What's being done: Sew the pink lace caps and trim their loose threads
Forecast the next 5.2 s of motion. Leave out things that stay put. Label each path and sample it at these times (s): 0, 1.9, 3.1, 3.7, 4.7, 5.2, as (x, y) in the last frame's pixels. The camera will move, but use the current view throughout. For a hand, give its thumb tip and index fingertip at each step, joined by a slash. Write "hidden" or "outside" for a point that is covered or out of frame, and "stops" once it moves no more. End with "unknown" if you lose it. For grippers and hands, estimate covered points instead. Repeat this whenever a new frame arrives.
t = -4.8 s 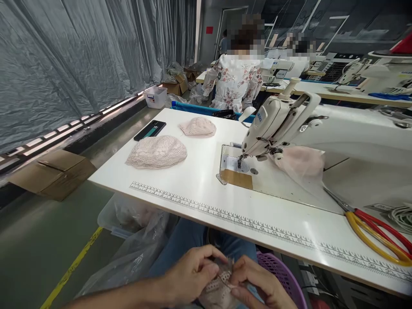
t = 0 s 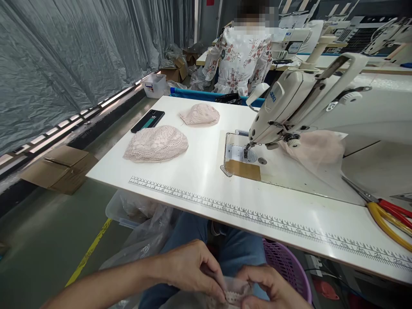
pink lace cap: (232, 295) (228, 291) (225, 292) (228, 290) (218, 287) (217, 285)
left hand: outside/(230, 300) outside/(225, 299) outside/(214, 298) (215, 303)/(215, 297) (210, 303)/(212, 301) (213, 303)/(214, 289)
right hand: (235, 297)/(239, 304) (228, 296)/outside (230, 303)/(233, 303) (230, 300)/(230, 283) (226, 286)/(233, 293) (227, 287)/(237, 294)

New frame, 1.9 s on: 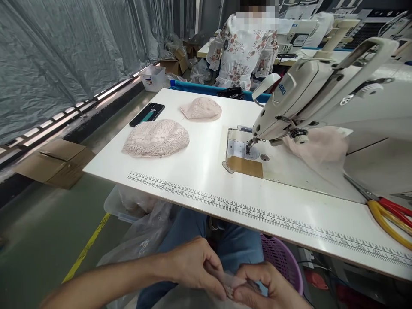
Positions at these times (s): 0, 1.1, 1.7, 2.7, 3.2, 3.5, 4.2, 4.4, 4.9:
pink lace cap: (229, 286) (225, 287) (228, 285) (218, 282) (217, 281) (216, 281) (215, 283) (216, 285) (218, 290)
left hand: outside/(225, 294) (217, 306)/(215, 292) (216, 298)/(216, 292) (210, 298)/(212, 295) (214, 298)/(214, 284) (212, 297)/(213, 281) (211, 303)/(212, 290) (210, 304)/(213, 291) outside/(213, 294)
right hand: (229, 291)/(236, 306) (230, 298)/(233, 297) (230, 294)/(230, 278) (227, 281)/(234, 288) (228, 282)/(237, 289) (226, 283)/(235, 289) (224, 280)/(222, 271) (224, 281)/(220, 275) (225, 282)/(227, 294)

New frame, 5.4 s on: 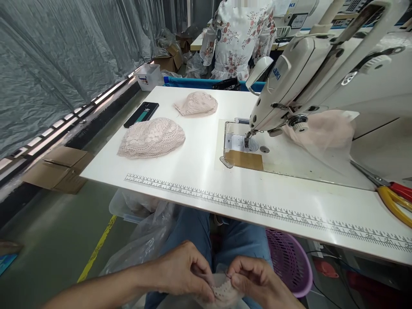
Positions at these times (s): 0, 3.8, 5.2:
pink lace cap: (223, 290) (236, 280) (233, 299)
left hand: outside/(216, 297) (234, 297)/(226, 284) outside/(227, 305)
right hand: (230, 275)/(230, 288) (244, 294)/(240, 282) (245, 294)/(246, 297)

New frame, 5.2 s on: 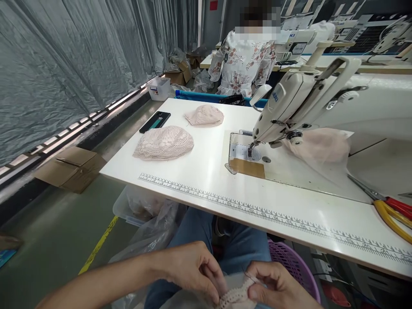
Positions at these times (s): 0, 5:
pink lace cap: (236, 295) (192, 154)
left hand: outside/(229, 301) (268, 294)/(256, 286)
right hand: (246, 292)/(247, 298) (274, 286)/(274, 287)

